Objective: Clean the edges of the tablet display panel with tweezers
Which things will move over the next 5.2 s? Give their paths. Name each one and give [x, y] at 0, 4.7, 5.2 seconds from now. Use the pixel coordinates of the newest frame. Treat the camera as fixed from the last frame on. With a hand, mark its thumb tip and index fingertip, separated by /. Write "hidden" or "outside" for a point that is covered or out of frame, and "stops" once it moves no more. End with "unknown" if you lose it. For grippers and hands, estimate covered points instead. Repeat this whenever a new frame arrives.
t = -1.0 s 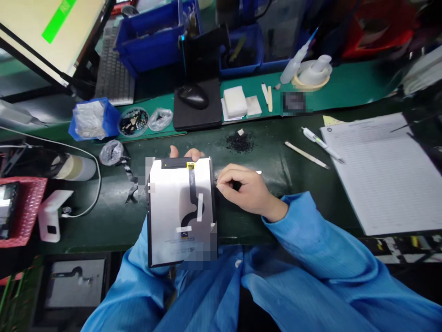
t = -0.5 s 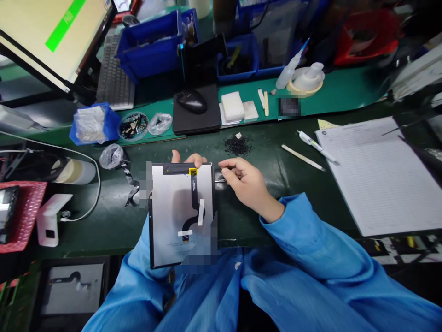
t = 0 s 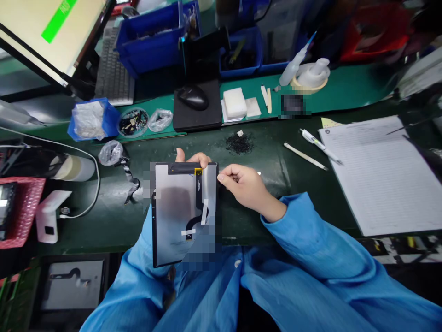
right hand: [219, 176]/[222, 183] [217, 187]/[218, 193] [218, 192]/[219, 198]

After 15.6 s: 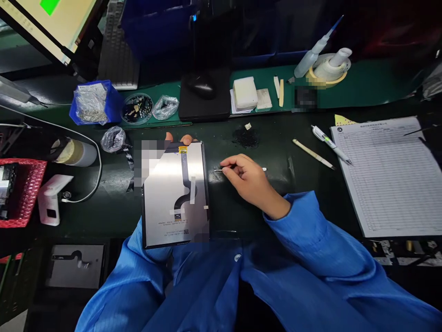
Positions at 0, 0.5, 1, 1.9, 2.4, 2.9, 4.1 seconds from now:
tablet display panel with flex cable: hidden [179, 193] [188, 166] [181, 165] [175, 161] [176, 163] [178, 164]
right hand: [222, 171]/[220, 171] [205, 205]/[216, 203] [213, 183]/[224, 187] [222, 174]/[215, 176] [219, 183]/[211, 186] [223, 170]/[219, 166] [218, 173]/[216, 169]

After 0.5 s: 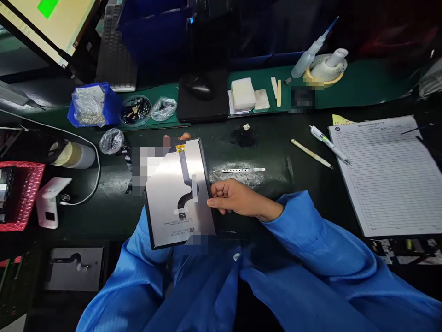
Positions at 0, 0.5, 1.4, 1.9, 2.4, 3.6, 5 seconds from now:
tablet display panel with flex cable: [178, 195] [187, 168] [180, 166] [174, 162] [175, 164] [177, 165] [172, 162]
right hand: [204, 206]/[215, 204] [212, 184]/[223, 188] [221, 175]/[214, 177] [218, 184]/[210, 188] [222, 171]/[218, 167] [217, 174]/[215, 170] [215, 209]/[217, 214]

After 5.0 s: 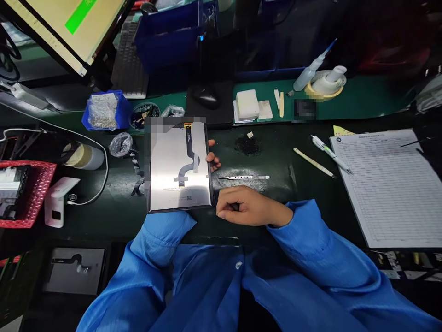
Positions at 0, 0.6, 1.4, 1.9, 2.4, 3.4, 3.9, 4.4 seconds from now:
tablet display panel with flex cable: [180, 166] [183, 169] [181, 167] [179, 166] [173, 165] [172, 169] [170, 172] [178, 174]
metal tweezers: [244, 177] [244, 177] [244, 177] [244, 177] [244, 177] [242, 177] [262, 166] [262, 166]
left hand: [187, 145]/[212, 144] [186, 148]/[219, 148] [190, 147]/[217, 147] [181, 144]/[210, 144] [179, 146]/[205, 141] [181, 145]/[201, 143] [172, 148]/[203, 144] [183, 148]/[206, 142]
right hand: [219, 213]/[222, 219] [216, 186]/[217, 183] [220, 199]/[221, 206] [225, 185]/[225, 189] [275, 121]/[280, 122] [235, 171]/[234, 165] [221, 167]/[221, 168] [211, 179]/[214, 187]

